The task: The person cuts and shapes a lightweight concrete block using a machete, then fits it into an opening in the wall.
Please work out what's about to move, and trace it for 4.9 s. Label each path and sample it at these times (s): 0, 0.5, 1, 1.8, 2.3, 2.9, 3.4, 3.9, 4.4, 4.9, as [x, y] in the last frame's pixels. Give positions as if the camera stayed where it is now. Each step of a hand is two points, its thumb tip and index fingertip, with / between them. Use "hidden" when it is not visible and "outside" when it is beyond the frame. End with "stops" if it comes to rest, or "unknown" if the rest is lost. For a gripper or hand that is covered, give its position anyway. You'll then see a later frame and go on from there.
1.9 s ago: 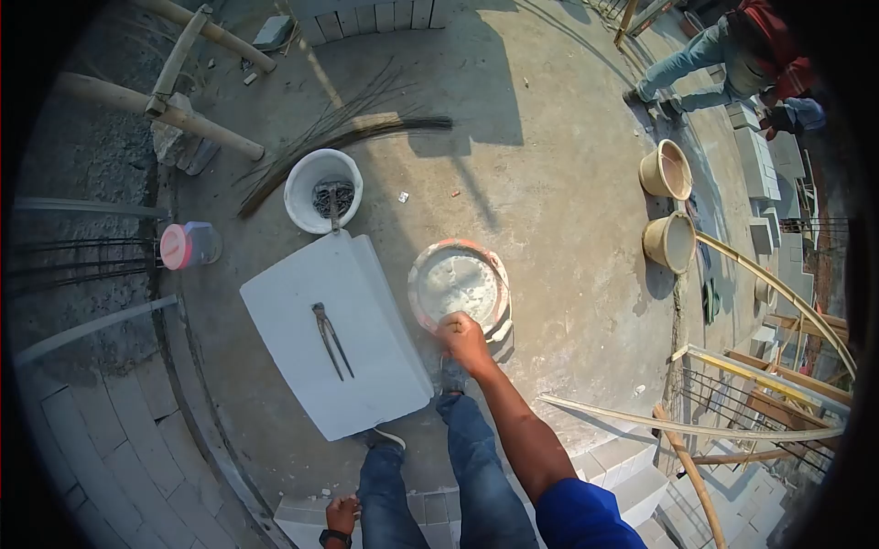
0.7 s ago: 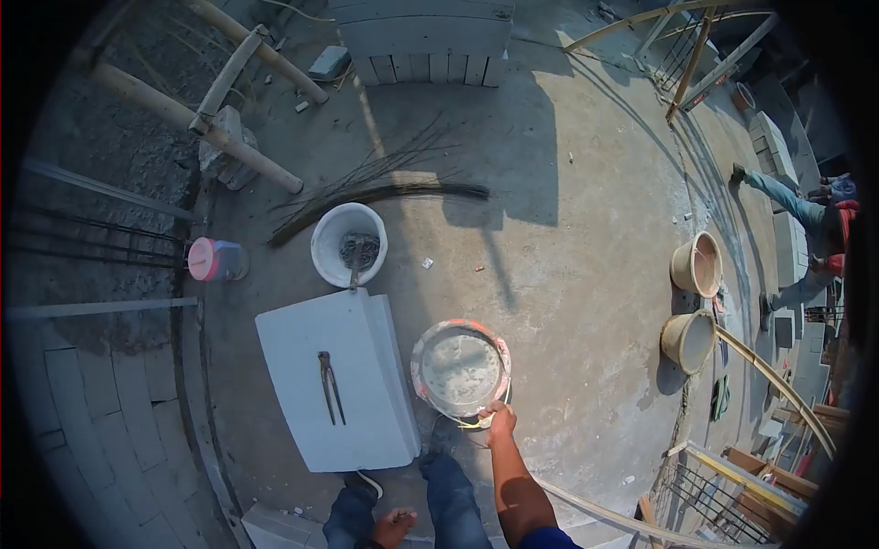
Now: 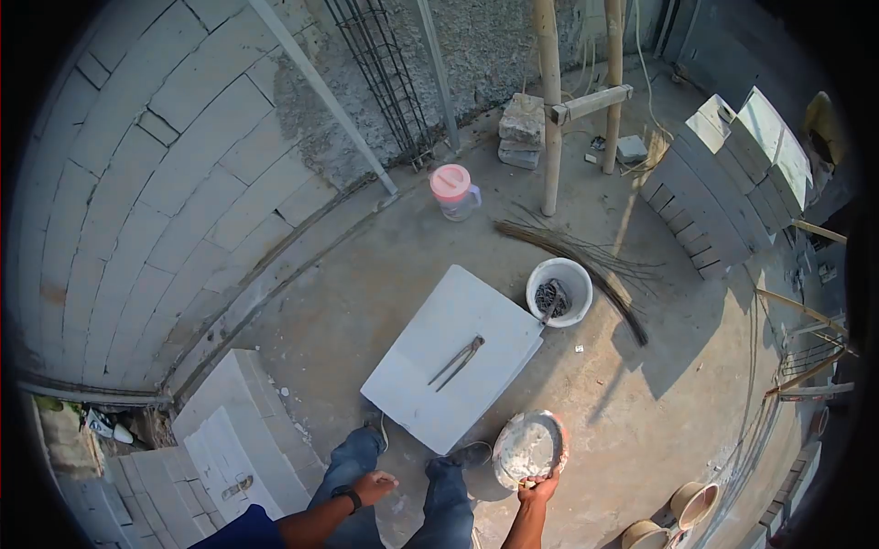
orange mortar bucket: [530, 450] [446, 470] [342, 351] [361, 296] stops
machete: [238, 487] [238, 487] [238, 487] [238, 487] [238, 487] [238, 487] [238, 487] [233, 489] [235, 487] [219, 469]
left hand: [397, 482]/[392, 481] [315, 435]/[319, 437] [244, 407]/[248, 411] [263, 393]/[268, 398] [267, 383]/[271, 388] [270, 390]/[278, 395] [255, 437]/[264, 439] [239, 477]/[246, 487] [234, 476]/[241, 485] [220, 461]/[224, 467]
right hand: [562, 464]/[548, 473] [454, 477]/[439, 491] [320, 339]/[320, 351] [298, 323]/[322, 315] [319, 282]/[323, 285] [346, 407]/[350, 407] [307, 415]/[313, 416] [264, 436]/[267, 437] [232, 446]/[237, 447] [236, 430]/[245, 431]

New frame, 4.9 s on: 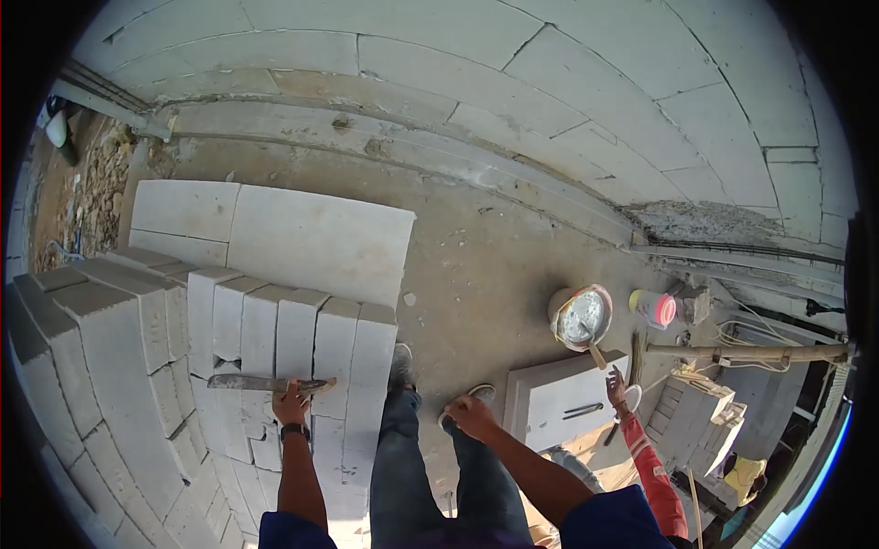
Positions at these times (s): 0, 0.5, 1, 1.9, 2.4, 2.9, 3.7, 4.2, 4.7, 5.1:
long concrete block: [368, 398] [368, 398] [368, 398] [368, 398] [371, 413] [363, 417] [340, 425] [359, 403] [356, 405] [334, 410]
short broken concrete block: [335, 354] [335, 354] [335, 354] [335, 354] [335, 354] [335, 354] [335, 354] [339, 369] [337, 366] [351, 314]
left hand: [293, 381]/[290, 388] [355, 390]/[332, 379] [510, 398]/[493, 396] [399, 440]/[380, 444] [351, 479]/[360, 488] [336, 474]/[347, 482] [343, 438]/[320, 452] [356, 400]/[329, 417] [354, 396]/[330, 414] [364, 356]/[342, 366]
right hand: [447, 408]/[457, 412] [522, 403]/[521, 409] [564, 384]/[564, 388] [467, 344]/[471, 338] [342, 345]/[353, 308] [335, 341]/[350, 313] [332, 360]/[310, 327] [340, 340]/[313, 340] [329, 336]/[309, 338] [349, 276]/[325, 279]

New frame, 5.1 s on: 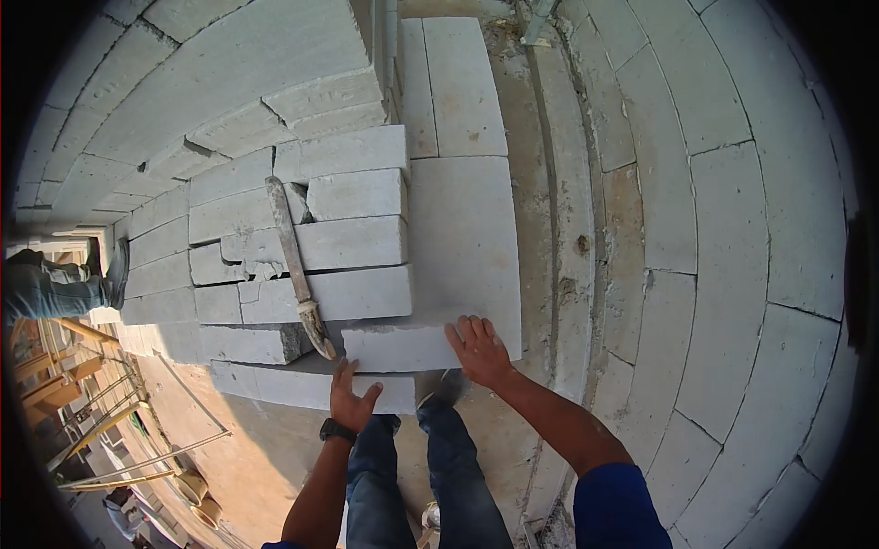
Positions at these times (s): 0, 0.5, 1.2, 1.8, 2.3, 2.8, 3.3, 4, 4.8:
short broken concrete block: [411, 346] [455, 345] [563, 340] [629, 226] [537, 46] [461, 14] [444, 18] [448, 17] [453, 15]
left hand: [378, 388]/[355, 362] [404, 386]/[381, 360] [405, 392]/[381, 374] [501, 151]/[471, 147] [534, 2]/[507, 10] outside [469, 7]/outside unknown
right hand: [463, 350]/[452, 325] [451, 366]/[443, 318] [571, 370]/[611, 325] [644, 229]/[679, 216] [534, 38]/[572, 38] [463, 5]/[485, 5] [553, 44]/[553, 40] [565, 54]/[565, 57] [536, 61]/[537, 66]

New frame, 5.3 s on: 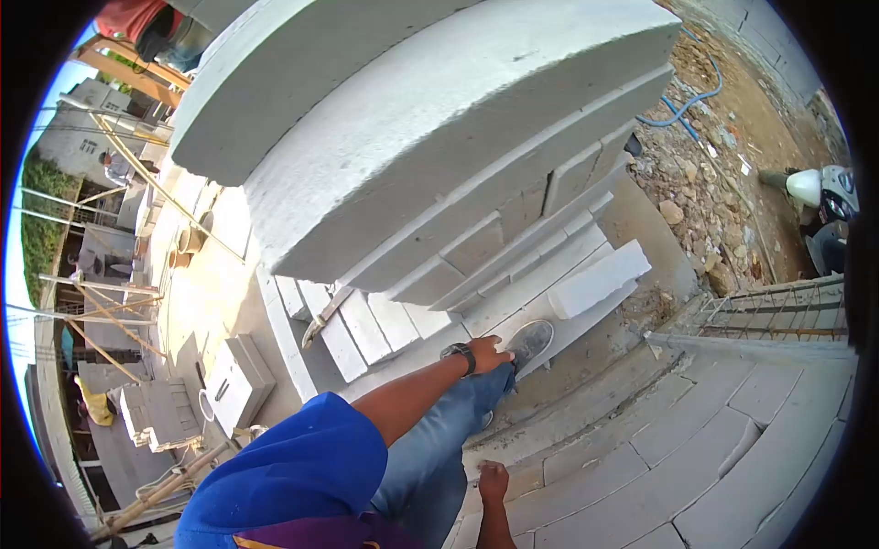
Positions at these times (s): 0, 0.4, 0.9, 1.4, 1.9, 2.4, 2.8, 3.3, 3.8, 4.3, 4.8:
claw hammer: hidden hidden hidden [209, 400] [209, 400] [209, 400] [209, 400] [209, 402] [206, 404] [207, 437] [281, 484]
left hand: [512, 360]/[496, 337] [358, 409]/[354, 406] [290, 451]/[292, 455] [243, 438]/[253, 444] [247, 450]/[258, 455] [250, 475]/[264, 481] [242, 476]/[252, 479] [229, 447]/[232, 444] [221, 440]/[227, 437] [219, 446]/[227, 440] [291, 429]/[298, 415]
right hand: [483, 463]/[486, 464] [475, 485]/[474, 488] [411, 430]/[427, 425] [234, 388]/[238, 390] [267, 392]/[271, 394] [249, 438]/[262, 408] [213, 406]/[217, 401] [204, 404]/[202, 401] [203, 411]/[204, 407] [201, 443]/[202, 436] [255, 478]/[254, 478]

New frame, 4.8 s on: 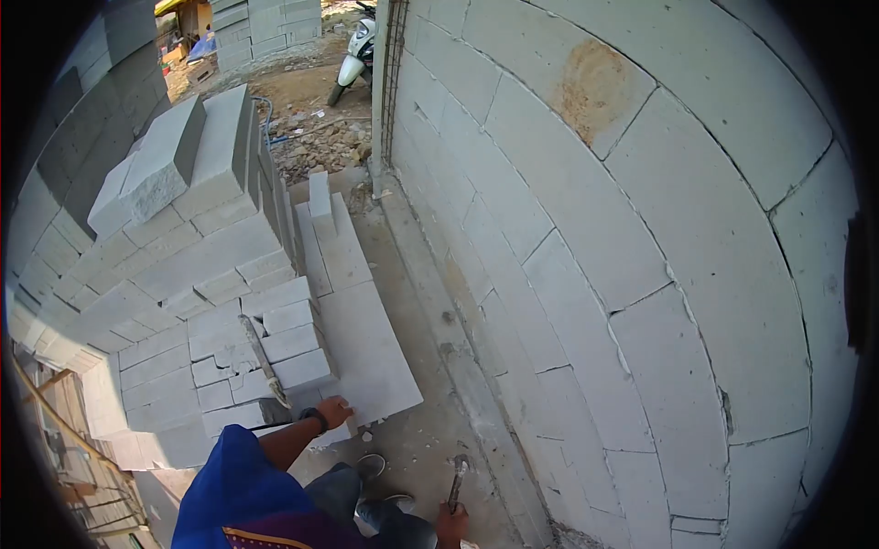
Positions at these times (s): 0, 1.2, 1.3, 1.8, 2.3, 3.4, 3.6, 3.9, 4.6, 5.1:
claw hammer: [456, 487] [382, 225] [388, 231] [406, 176] [409, 184] [408, 195] [409, 203] [406, 204] [417, 217] [407, 207]
left hand: [354, 413]/[344, 410] [362, 185]/[359, 191] [357, 187]/[353, 193] [361, 164]/[357, 168] [368, 171]/[364, 176] [378, 174]/[374, 179] stops
right hand: [440, 503]/[445, 512] [382, 232]/[388, 239] [378, 218]/[380, 223] [399, 174]/[403, 178] [402, 181]/[405, 185] [402, 192]/[406, 198] [404, 196]/[408, 202] [401, 196]/[406, 202] [411, 209]/[418, 213] [401, 204]/[406, 206]

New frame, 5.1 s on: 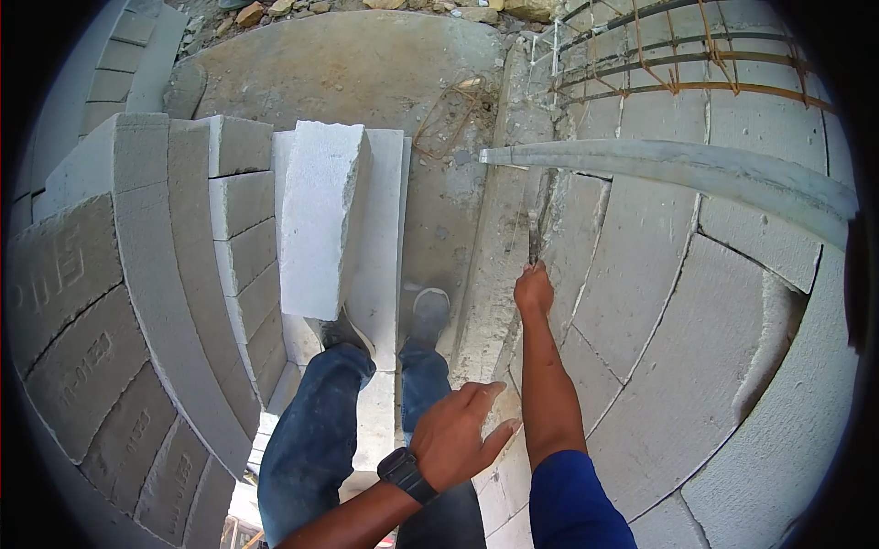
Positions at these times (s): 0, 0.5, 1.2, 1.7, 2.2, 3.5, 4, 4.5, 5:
claw hammer: [534, 242] [526, 263] [524, 247] [532, 235] [535, 260] [455, 116] [477, 133] [479, 128] [472, 149]
left hand: [512, 425]/[501, 387] [516, 422]/[502, 383] [518, 417]/[504, 379] [525, 420]/[512, 382] [529, 411]/[514, 368] [455, 281]/[464, 283] [455, 291]/[465, 289] [436, 292]/[447, 290] [445, 293]/[457, 289]
right hand: [526, 266]/[532, 267] [522, 281]/[522, 286] [525, 266]/[526, 266] [529, 251]/[522, 254] [533, 282]/[524, 288] [458, 147]/[466, 150] [461, 154]/[468, 161] [462, 149]/[470, 157] [466, 179]/[464, 196]

